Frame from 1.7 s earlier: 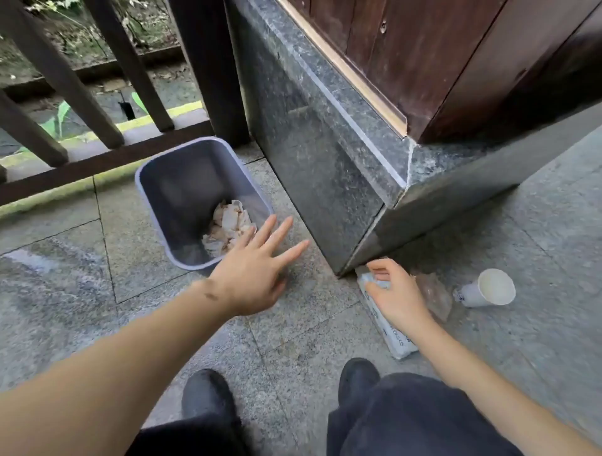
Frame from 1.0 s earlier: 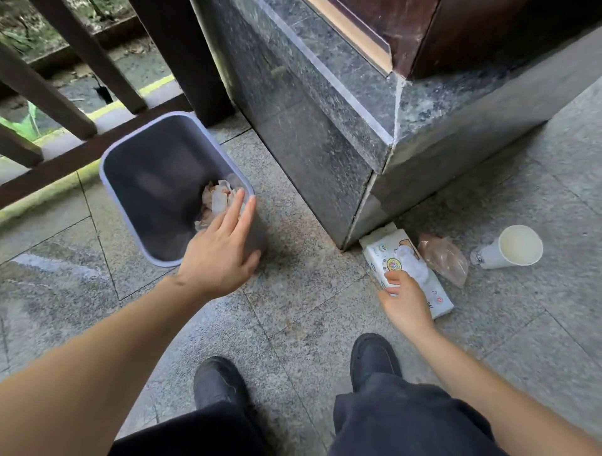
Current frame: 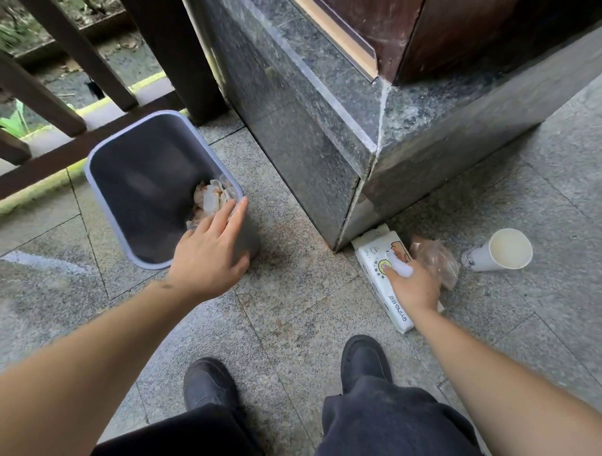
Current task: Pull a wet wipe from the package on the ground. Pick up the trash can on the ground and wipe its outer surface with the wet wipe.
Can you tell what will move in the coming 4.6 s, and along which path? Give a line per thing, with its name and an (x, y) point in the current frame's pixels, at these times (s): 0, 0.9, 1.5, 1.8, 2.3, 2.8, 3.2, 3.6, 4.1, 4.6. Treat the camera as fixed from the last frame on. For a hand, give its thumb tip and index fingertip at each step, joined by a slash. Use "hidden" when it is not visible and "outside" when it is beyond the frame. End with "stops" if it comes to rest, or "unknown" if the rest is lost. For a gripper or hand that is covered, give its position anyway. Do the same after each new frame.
gray-purple plastic trash can: (167, 190) (167, 190) (166, 191) (165, 190) (164, 191) (164, 190) (160, 191) (160, 206) (128, 278) (151, 291)
white wet wipe: (400, 266) (407, 273) (411, 270) (414, 265) (409, 268) (402, 257) (396, 248) (330, 254) (245, 209) (187, 222)
left hand: (249, 256)/(242, 199) (245, 256)/(242, 199) (242, 254)/(240, 199) (241, 255)/(241, 198) (241, 253)/(242, 196) (241, 253)/(242, 197) (244, 243)/(244, 192) (240, 228)/(232, 208) (173, 290)/(183, 213) (140, 274)/(162, 232)
right hand: (385, 266)/(397, 272) (396, 280)/(407, 281) (410, 256)/(423, 257) (430, 247)/(439, 249) (409, 277)/(416, 260) (419, 261)/(414, 274) (405, 222)/(401, 241) (328, 218)/(330, 237) (229, 157)/(239, 180) (192, 180)/(198, 197)

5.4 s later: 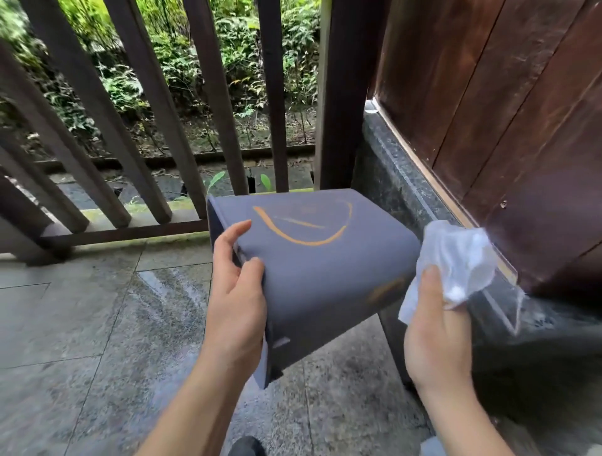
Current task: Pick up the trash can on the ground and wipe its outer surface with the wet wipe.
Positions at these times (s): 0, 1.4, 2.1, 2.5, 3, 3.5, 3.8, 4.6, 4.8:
gray-purple plastic trash can: (310, 273) (330, 333) (339, 300) (302, 319) (315, 295) (310, 285) (319, 276) (326, 274) (332, 276)
white wet wipe: (453, 263) (336, 270) (437, 267) (391, 287) (395, 282) (327, 290) (356, 274) (334, 279) (393, 266)
left hand: (254, 263)/(256, 221) (290, 276)/(307, 265) (287, 268)/(302, 252) (275, 270)/(293, 261) (277, 258)/(277, 227) (299, 271)/(302, 237) (301, 265)/(304, 228) (304, 268)/(301, 227) (315, 275)/(314, 228)
right hand: (437, 267)/(404, 262) (353, 277)/(344, 256) (444, 261)/(433, 281) (384, 293)/(379, 296) (368, 284)/(383, 268) (302, 316)/(302, 266) (336, 296)/(338, 257) (316, 314)/(312, 268) (379, 278)/(370, 264)

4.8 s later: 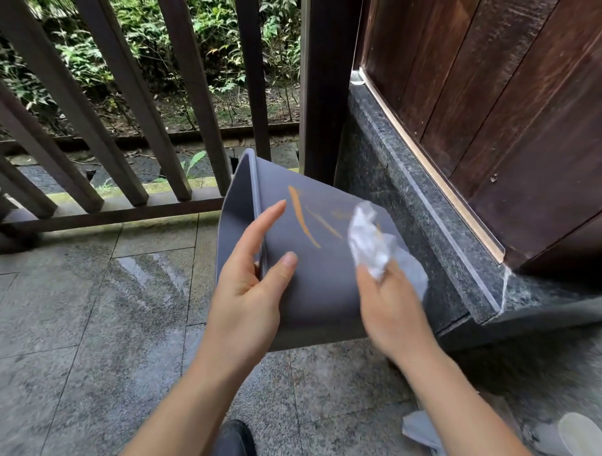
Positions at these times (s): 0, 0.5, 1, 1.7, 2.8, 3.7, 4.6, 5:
gray-purple plastic trash can: (310, 259) (289, 266) (313, 278) (333, 280) (323, 262) (292, 289) (305, 287) (310, 248)
white wet wipe: (378, 246) (312, 271) (349, 266) (348, 260) (432, 274) (399, 268) (344, 264) (375, 229)
left hand: (292, 258)/(290, 205) (289, 262)/(291, 220) (305, 265)/(313, 230) (329, 279)/(338, 240) (315, 311)/(310, 225) (237, 241)/(251, 207) (273, 249)/(280, 215) (279, 223)/(284, 188)
right hand: (363, 259)/(354, 244) (287, 301)/(273, 253) (330, 281)/(323, 270) (326, 288)/(302, 257) (419, 273)/(405, 271) (390, 273)/(373, 283) (320, 299)/(326, 251) (334, 255)/(345, 211)

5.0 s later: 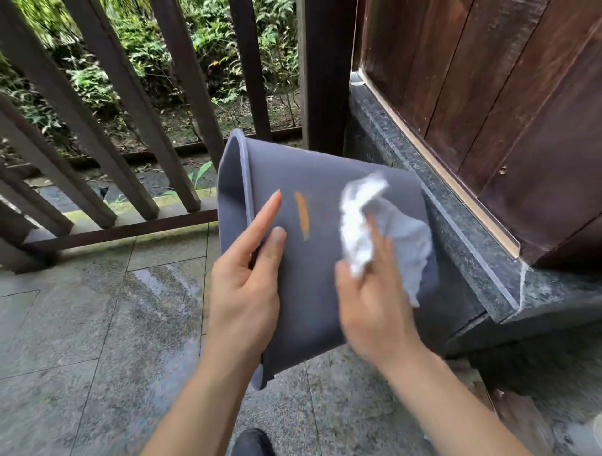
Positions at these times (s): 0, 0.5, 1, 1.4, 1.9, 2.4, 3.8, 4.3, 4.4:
gray-purple plastic trash can: (315, 254) (311, 300) (318, 295) (321, 308) (313, 299) (292, 317) (309, 354) (337, 371) (335, 370)
white wet wipe: (381, 230) (397, 247) (330, 255) (359, 244) (394, 261) (320, 281) (339, 281) (346, 275) (348, 278)
left hand: (282, 231)/(286, 195) (280, 264)/(287, 226) (313, 260)/(301, 225) (321, 273)/(316, 229) (300, 271)/(305, 230) (293, 259)/(306, 235) (291, 268)/(304, 245) (318, 261)/(298, 223) unknown
right hand: (340, 259)/(350, 213) (386, 262)/(385, 259) (298, 300)/(289, 243) (338, 271)/(329, 244) (374, 271)/(365, 274) (289, 304)/(284, 258) (327, 290)/(335, 263) (313, 293)/(321, 255) (310, 300)/(322, 257)

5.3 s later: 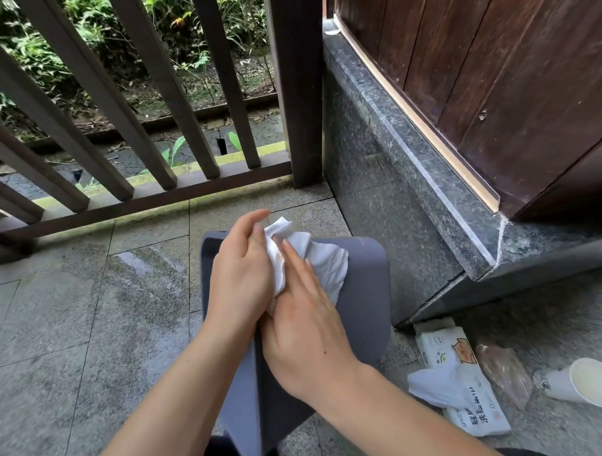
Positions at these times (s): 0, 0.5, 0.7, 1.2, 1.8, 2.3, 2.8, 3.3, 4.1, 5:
gray-purple plastic trash can: (292, 329) (285, 291) (288, 285) (261, 263) (288, 277) (290, 280) (274, 251) (255, 260) (277, 289) (277, 246)
white wet wipe: (306, 257) (323, 237) (366, 225) (291, 232) (354, 218) (360, 224) (400, 215) (380, 230) (379, 234) (293, 233)
left hand: (256, 223)/(271, 209) (242, 209)/(262, 196) (241, 206)/(257, 188) (247, 209)/(251, 182) (266, 217)/(274, 188) (238, 221)/(246, 188) (238, 222)/(242, 188) (233, 257)/(222, 171) (242, 229)/(245, 197) (241, 215)/(255, 187)
right hand: (263, 301)/(259, 246) (295, 253)/(310, 216) (341, 228)/(351, 210) (268, 258)/(271, 211) (345, 226)/(336, 222) (354, 230)/(345, 238) (391, 219)/(381, 227) (371, 243)/(363, 241) (378, 247)/(364, 254) (285, 270)/(282, 221)

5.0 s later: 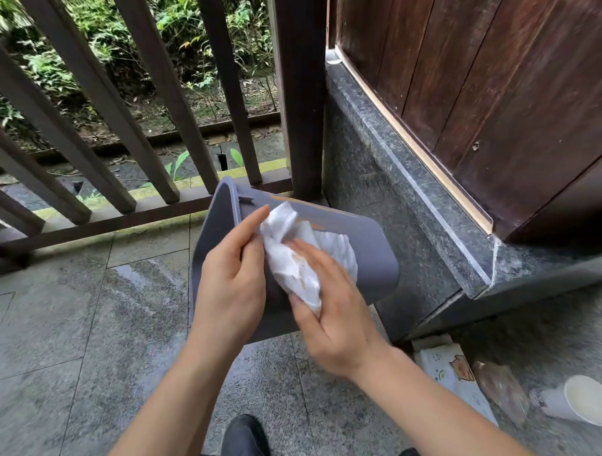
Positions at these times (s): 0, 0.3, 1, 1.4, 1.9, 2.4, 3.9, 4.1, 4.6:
gray-purple plastic trash can: (287, 263) (282, 268) (284, 267) (296, 270) (294, 270) (289, 272) (308, 290) (304, 292) (294, 284)
white wet wipe: (303, 252) (373, 252) (369, 254) (361, 241) (312, 240) (350, 249) (328, 243) (333, 242) (368, 246)
left hand: (254, 234)/(268, 208) (247, 242)/(257, 203) (262, 246)/(279, 210) (255, 242)/(272, 213) (267, 239)/(278, 209) (249, 238)/(263, 206) (283, 244)/(306, 196) (280, 245)/(304, 198) (254, 243)/(271, 192)
right hand: (295, 287)/(293, 240) (358, 261)/(360, 247) (358, 257)/(351, 275) (346, 256)/(347, 241) (297, 264)/(292, 225) (334, 263)/(338, 236) (310, 260)/(305, 223) (312, 258)/(302, 235) (353, 250)/(347, 255)

